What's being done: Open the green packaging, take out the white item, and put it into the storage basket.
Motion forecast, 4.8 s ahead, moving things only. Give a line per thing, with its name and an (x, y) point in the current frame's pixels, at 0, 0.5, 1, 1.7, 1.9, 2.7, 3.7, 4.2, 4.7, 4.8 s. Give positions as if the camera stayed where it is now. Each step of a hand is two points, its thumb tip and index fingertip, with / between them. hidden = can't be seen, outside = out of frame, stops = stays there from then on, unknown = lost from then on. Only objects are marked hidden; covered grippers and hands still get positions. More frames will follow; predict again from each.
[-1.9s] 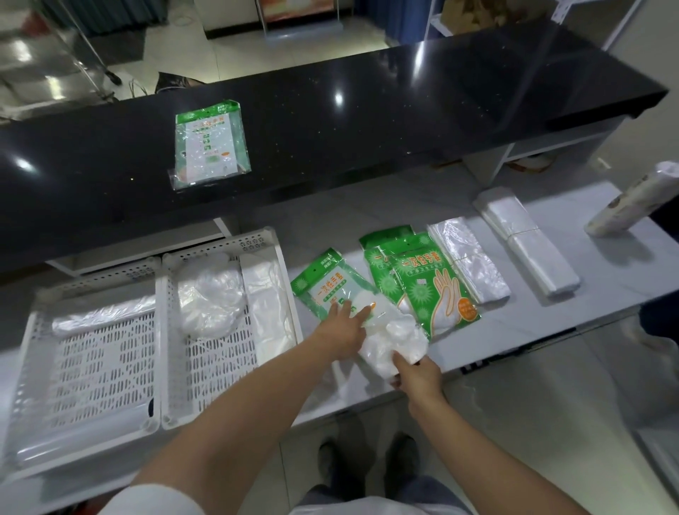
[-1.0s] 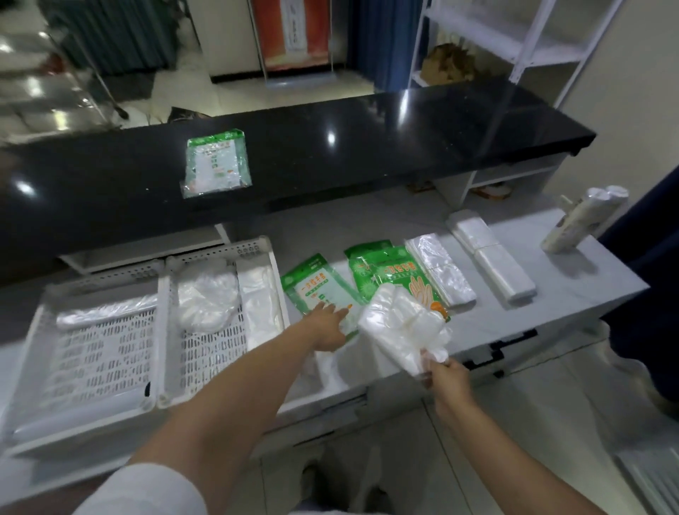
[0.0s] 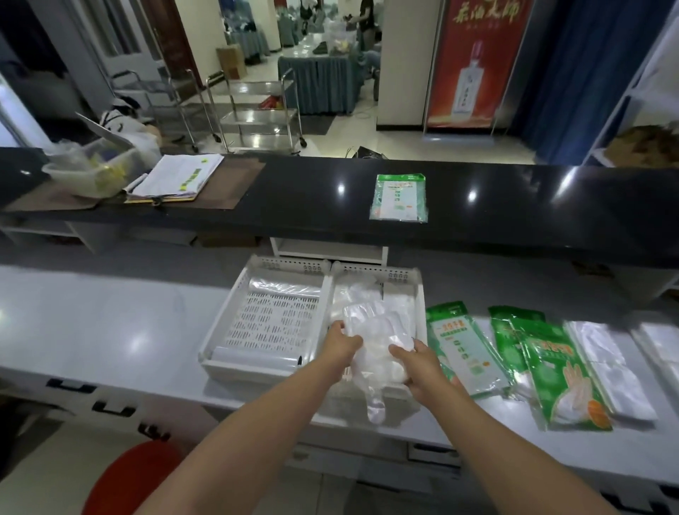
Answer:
bundle of white plastic gloves: (377, 345) (360, 346) (358, 351) stops
left hand: (359, 340)/(354, 328) (342, 341)/(338, 319) (338, 346)/(345, 320) (339, 347)/(355, 330) (339, 349)/(351, 339) (336, 370)/(348, 365) (418, 327)/(428, 328) (486, 405)/(466, 376) (468, 392)/(464, 387) (465, 387)/(464, 384)
right hand: (389, 349)/(394, 341) (366, 358)/(371, 348) (356, 365)/(369, 354) (378, 350)/(380, 343) (374, 350)/(375, 355) (351, 377)/(355, 383) (479, 334)/(481, 346) (496, 401)/(489, 385) (502, 384)/(496, 386) (505, 377)/(500, 380)

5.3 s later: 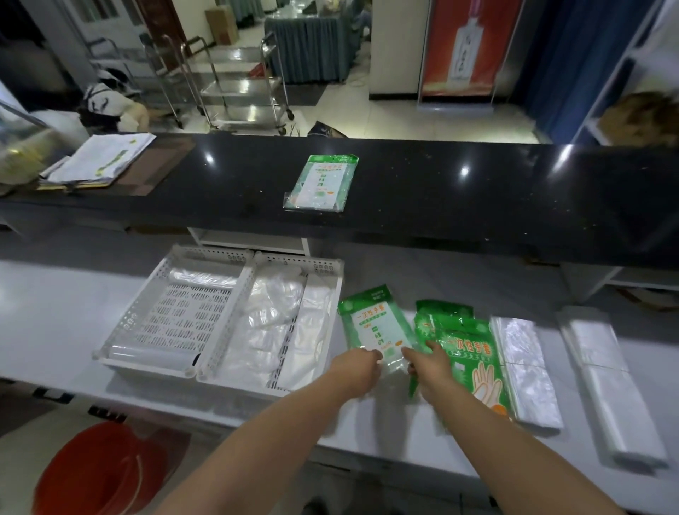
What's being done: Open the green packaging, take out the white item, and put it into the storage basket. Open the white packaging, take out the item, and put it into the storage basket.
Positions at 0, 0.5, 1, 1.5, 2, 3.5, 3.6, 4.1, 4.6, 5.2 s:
green glove packet with white back label: (379, 327) (398, 292) (392, 266) (359, 233) (324, 158) (328, 176) stops
left hand: (377, 362)/(374, 359) (380, 309)/(392, 285) (371, 277)/(384, 261) (337, 222)/(350, 190) (290, 147)/(292, 102) (294, 198)/(307, 179) (294, 198)/(307, 180) (309, 214)/(306, 195) (335, 212)/(342, 195) (436, 273)/(447, 265)
right hand: (402, 353)/(420, 344) (412, 303)/(411, 302) (404, 286)/(396, 257) (399, 224)/(394, 191) (356, 146)/(351, 107) (336, 212)/(331, 192) (335, 218)/(333, 201) (321, 212)/(333, 195) (373, 215)/(374, 218) (521, 279)/(517, 283)

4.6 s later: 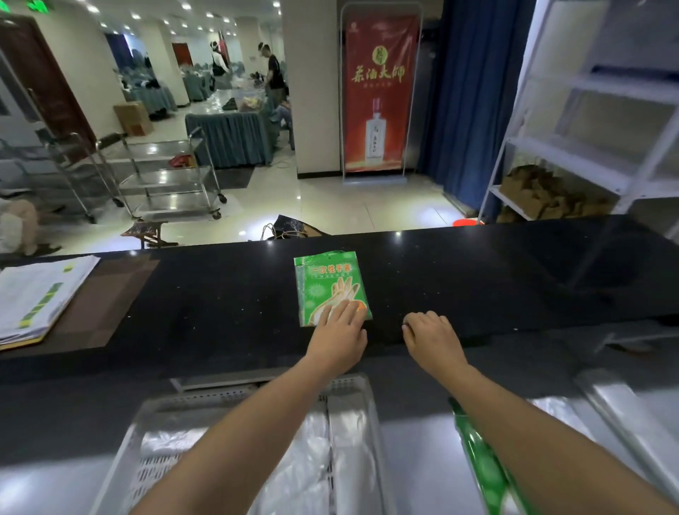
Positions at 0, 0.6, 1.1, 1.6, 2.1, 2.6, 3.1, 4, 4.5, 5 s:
full green glove packet: (493, 478) (493, 478) (493, 478) (528, 479) (526, 471) (549, 477) stops
short bundle of clear plastic bags: (560, 414) (560, 414) (560, 414) (560, 414) (560, 414) (588, 456) (603, 445) (557, 419) (524, 441) (471, 437)
left hand: (363, 329)/(362, 307) (488, 379)/(492, 366) (547, 437)/(537, 429) (548, 507)/(525, 455) (517, 474)/(506, 435) (596, 482)/(588, 485) (595, 448)/(566, 428) (560, 414)/(548, 405) (519, 432)/(508, 424) (465, 433)/(451, 427)
right hand: (405, 326)/(404, 328) (565, 367)/(561, 371) (623, 433)/(601, 427) (606, 485)/(593, 484) (617, 478)/(613, 482) (611, 471)/(603, 451) (623, 449)/(620, 451) (585, 432)/(580, 428) (584, 469)/(574, 461) (589, 480)/(574, 474)

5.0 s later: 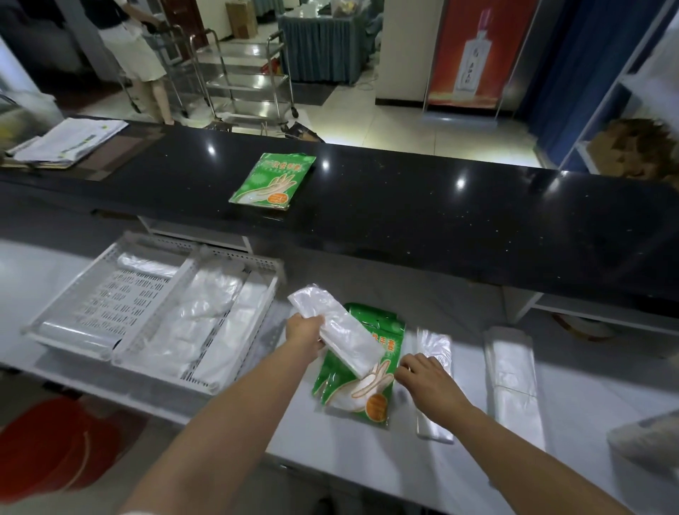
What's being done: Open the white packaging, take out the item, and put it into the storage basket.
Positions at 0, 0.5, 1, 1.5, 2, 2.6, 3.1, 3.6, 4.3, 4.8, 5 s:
short bundle of clear plastic bags: (336, 329) (308, 299) (263, 253) (193, 221) (175, 203) (183, 266) (169, 278) (151, 264) (167, 265) (174, 273) (171, 273)
left hand: (325, 321)/(319, 315) (295, 297)/(296, 295) (234, 280)/(244, 259) (183, 223)/(198, 213) (159, 209)/(172, 195) (133, 274)/(146, 261) (122, 283)/(139, 272) (113, 253)/(129, 251) (121, 261)/(142, 244) (133, 273)/(155, 251) (133, 271)/(153, 252)
right hand: (418, 395)/(403, 383) (362, 310)/(363, 312) (314, 239)/(316, 242) (271, 193)/(274, 199) (247, 182)/(251, 190) (161, 273)/(168, 261) (168, 285)/(160, 276) (122, 265)/(141, 240) (159, 291)/(159, 263) (166, 281)/(169, 251) (156, 273)/(166, 254)

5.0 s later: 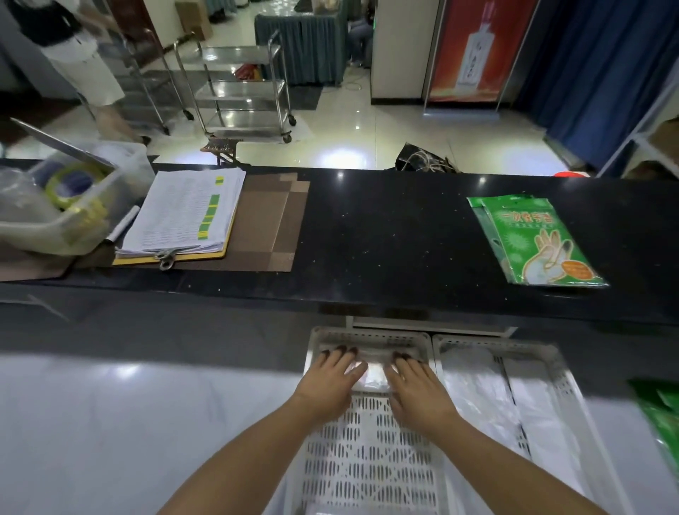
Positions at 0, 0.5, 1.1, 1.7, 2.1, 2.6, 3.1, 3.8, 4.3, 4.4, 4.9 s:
left hand: (347, 390)/(364, 357) (363, 380)/(375, 358) (546, 437)/(548, 432) outside outside outside outside outside outside outside outside
right hand: (389, 390)/(385, 357) (402, 379)/(400, 371) (654, 488)/(629, 465) outside outside outside outside outside outside outside outside

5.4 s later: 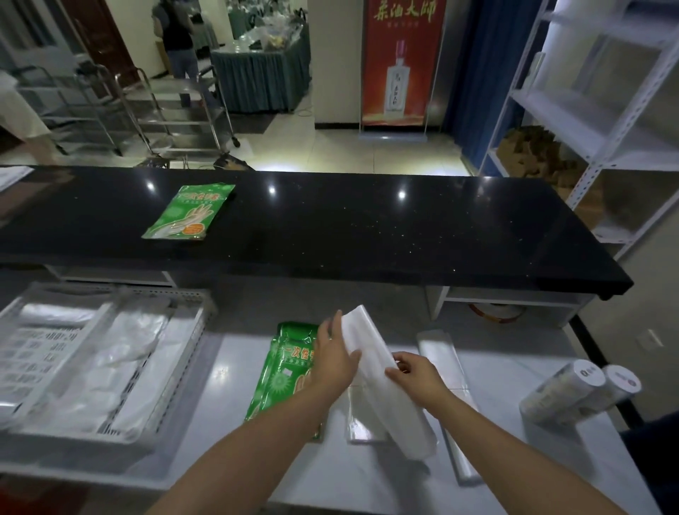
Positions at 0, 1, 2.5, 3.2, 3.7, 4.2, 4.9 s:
long bundle of white plastic bags: (384, 380) (348, 388) (347, 393) (333, 377) (309, 403) (291, 411) (121, 353)
left hand: (359, 351)/(340, 313) (337, 404)/(341, 372) (354, 405)/(367, 375) (315, 398)/(336, 367) (309, 427)/(318, 383) (282, 428)/(303, 388) (81, 371)/(117, 328)
right hand: (387, 371)/(383, 364) (357, 390)/(361, 390) (394, 371)/(396, 377) (418, 358)/(415, 364) (410, 381)/(410, 389) (365, 399)/(367, 408) (206, 310)/(214, 317)

